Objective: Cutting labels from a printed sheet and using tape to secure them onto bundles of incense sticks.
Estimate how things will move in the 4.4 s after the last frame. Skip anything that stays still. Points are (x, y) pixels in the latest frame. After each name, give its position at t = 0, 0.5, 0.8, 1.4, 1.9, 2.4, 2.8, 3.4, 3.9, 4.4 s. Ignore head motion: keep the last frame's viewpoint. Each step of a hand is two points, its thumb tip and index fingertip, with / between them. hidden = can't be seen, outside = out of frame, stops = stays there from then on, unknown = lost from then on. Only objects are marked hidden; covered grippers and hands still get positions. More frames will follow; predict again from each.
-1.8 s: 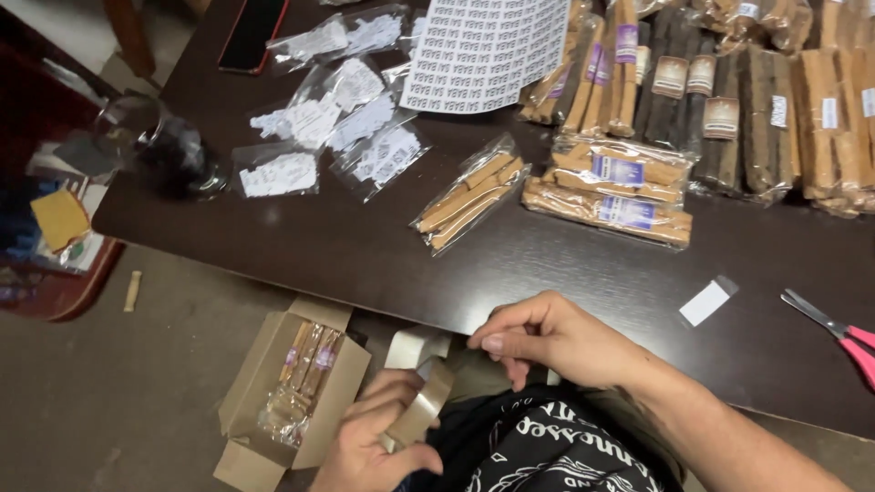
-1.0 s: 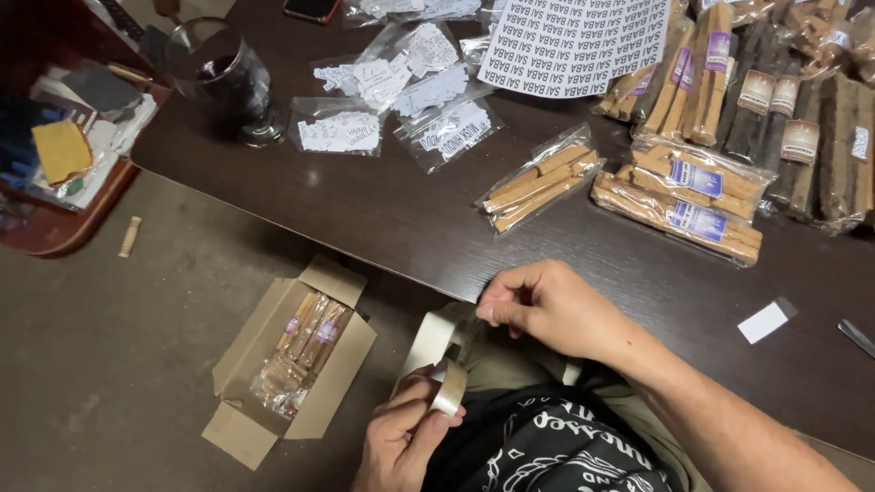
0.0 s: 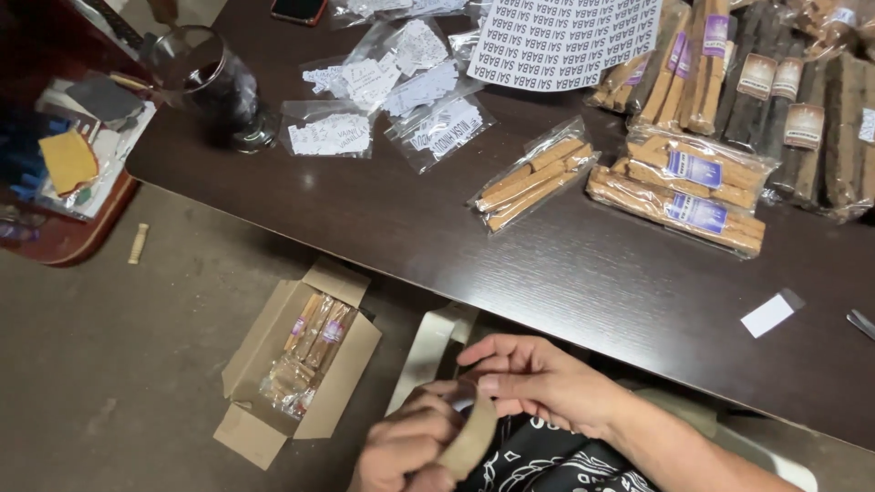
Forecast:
roll of clear tape: (465, 435) (503, 451) (506, 447) (507, 446) (515, 445) (525, 424) (519, 409) (595, 252) (654, 213) (647, 209)
left hand: (453, 473)/(458, 474) (491, 490)/(495, 487) (489, 487)/(491, 491) (488, 482)/(490, 488) (492, 479)/(493, 489) (510, 461)/(528, 468) (520, 426)/(512, 436) (546, 311)/(563, 305) (633, 256)/(634, 250) (627, 251)/(647, 247)
right hand: (483, 387)/(459, 363) (529, 432)/(496, 396) (536, 437)/(521, 403) (542, 435)/(510, 383) (549, 443)/(511, 364) (562, 441)/(553, 413) (555, 421)/(528, 407) (590, 312)/(591, 307) (622, 279)/(629, 272) (617, 279)/(621, 271)

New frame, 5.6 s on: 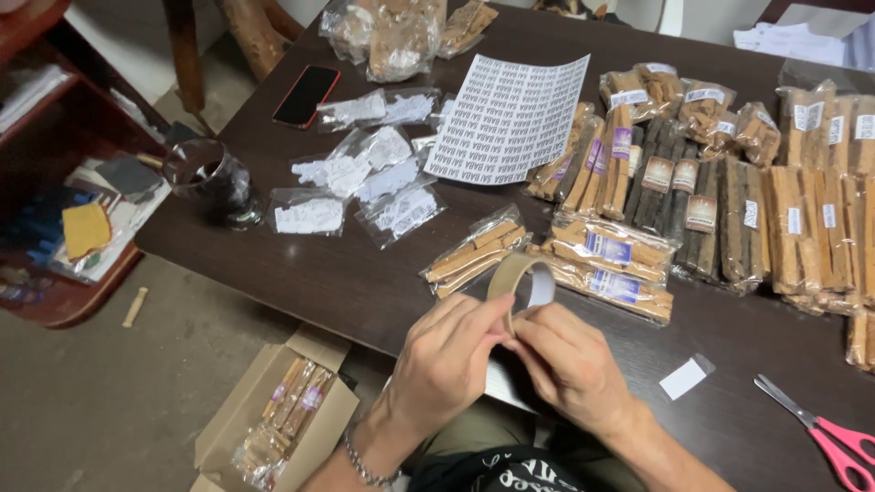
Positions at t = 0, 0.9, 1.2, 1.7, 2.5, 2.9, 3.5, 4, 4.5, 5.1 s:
roll of clear tape: (521, 291) (520, 309) (512, 315) (370, 290) (357, 280) stops
clear bag of tan incense sticks: (474, 253) (474, 253) (474, 253) (474, 253) (491, 248) (470, 244) (546, 322) (594, 322) (606, 319) (653, 325)
left hand: (492, 317)/(509, 303) (504, 336)/(504, 311) (495, 348)/(468, 343) (378, 323)/(387, 324) (482, 272)/(471, 237) (448, 277)/(457, 237) (513, 339)/(557, 300) (591, 353)/(601, 337) (594, 347)/(603, 332) (640, 368)/(635, 301)
right hand: (513, 339)/(510, 326) (515, 361)/(513, 347) (510, 366)/(510, 354) (520, 425)/(514, 380) outside (650, 476)/outside (612, 322)/(601, 270) (627, 304)/(629, 314) (644, 311)/(649, 331) (642, 345)/(636, 309)

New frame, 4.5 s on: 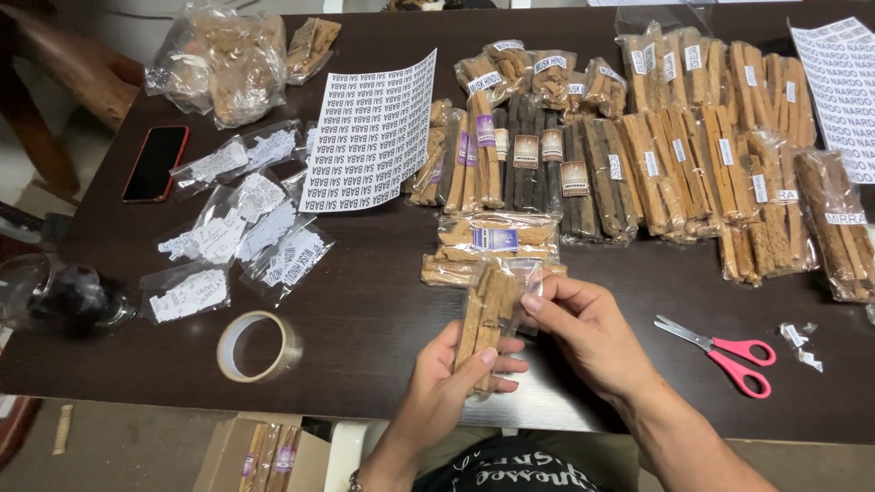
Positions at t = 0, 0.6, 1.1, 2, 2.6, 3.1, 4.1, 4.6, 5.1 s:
clear bag of tan incense sticks: (492, 321) (534, 317) (567, 313) (700, 209) (669, 232) (644, 249) (635, 306) stops
small white SAI BABA label: (598, 337) (598, 337) (597, 342) (597, 350) (530, 314) (596, 261) (554, 291) (562, 293) (547, 282)
pink-handled scissors: (715, 348) (715, 348) (715, 348) (715, 348) (715, 348) (715, 348) (726, 353) (731, 355) (735, 384)
left hand: (493, 350)/(503, 327) (534, 360)/(514, 295) (539, 361)/(510, 298) (621, 413)/(602, 361) (539, 318)/(535, 292) (609, 267)/(601, 265) (560, 293)/(557, 297) (573, 299)/(568, 271) (573, 289)/(571, 295)
right hand: (527, 300)/(536, 319) (534, 333)/(524, 298) (574, 315)/(553, 285) (677, 198)/(669, 186) (648, 223)/(624, 213) (633, 226)/(601, 220) (662, 271)/(670, 240) (743, 388)/(750, 357) (769, 403)/(757, 362)

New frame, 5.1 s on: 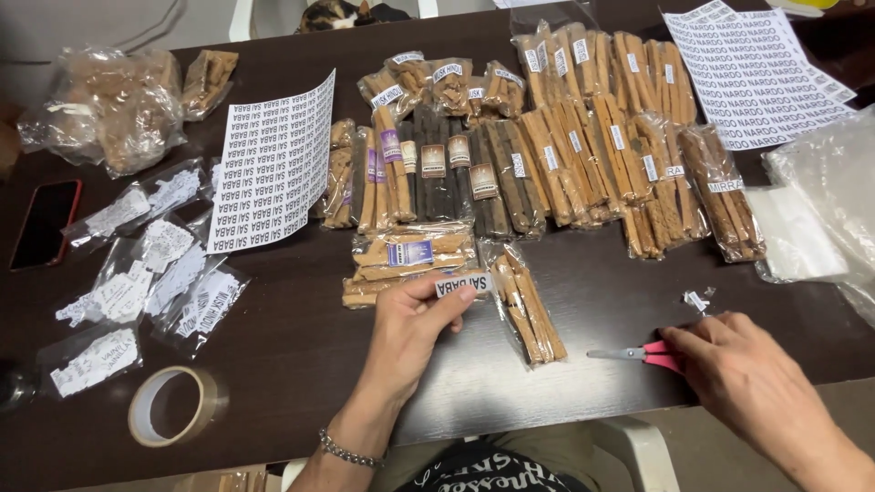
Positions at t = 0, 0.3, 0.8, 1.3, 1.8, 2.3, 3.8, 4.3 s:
small white SAI BABA label: (463, 286) (470, 292) (502, 339) (497, 338) (476, 335) (526, 349) (531, 303) (527, 300)
pink-handled scissors: (649, 354) (664, 373) (544, 397) (541, 389) (642, 313) stops
left hand: (473, 292)/(474, 297) (481, 304)/(489, 299) (515, 347)/(517, 350) (510, 344)/(506, 351) (496, 350)/(488, 343) (533, 358)/(527, 361) (489, 295)/(540, 272) (499, 306)/(530, 269)
right hand: (682, 367)/(667, 329) (639, 423)/(630, 397) (532, 457)/(510, 395) (521, 431)/(522, 391) (726, 356)/(686, 342) (541, 363)/(555, 295) (509, 393)/(523, 309) (516, 395)/(528, 321)

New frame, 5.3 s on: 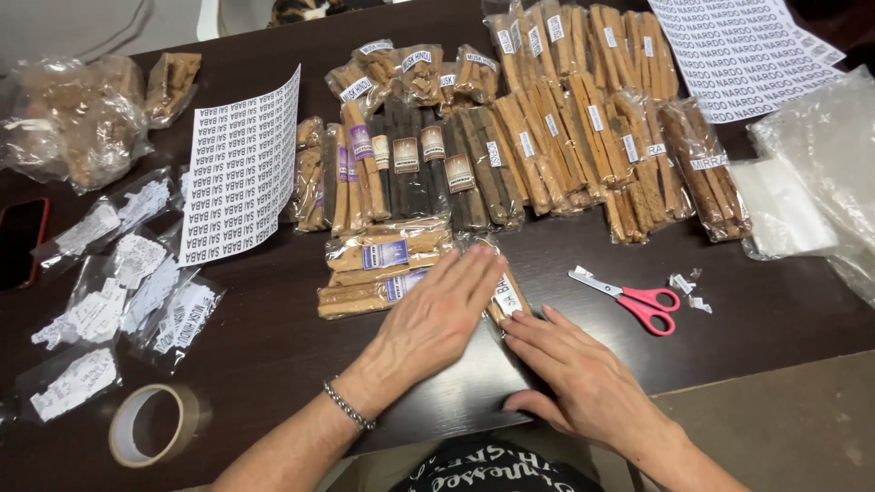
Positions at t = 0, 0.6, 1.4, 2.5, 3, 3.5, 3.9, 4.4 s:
clear bag of tan incense sticks: (503, 295) (505, 303) (504, 296) (493, 356) (483, 361) (465, 377) (463, 163) (461, 128)
small white SAI BABA label: (506, 295) (507, 298) (514, 293) (499, 345) (493, 352) (472, 368) (462, 144) (464, 115)
pair of purple-labelled incense packs: (387, 269) (387, 269) (403, 302) (392, 348) (402, 348) (411, 366) (410, 177) (408, 144)
left hand: (472, 304)/(505, 263) (458, 302)/(503, 257) (415, 357)/(388, 252) (381, 345)/(322, 291) (410, 351)/(365, 323) (408, 361)/(384, 349) (429, 174)/(391, 166) (313, 201)/(266, 169)
right hand: (500, 407)/(504, 331) (518, 406)/(521, 343) (514, 328)/(522, 263) (490, 358)/(481, 333) (476, 370)/(463, 339) (452, 379)/(441, 343) (418, 173)/(443, 162) (495, 198)/(491, 157)

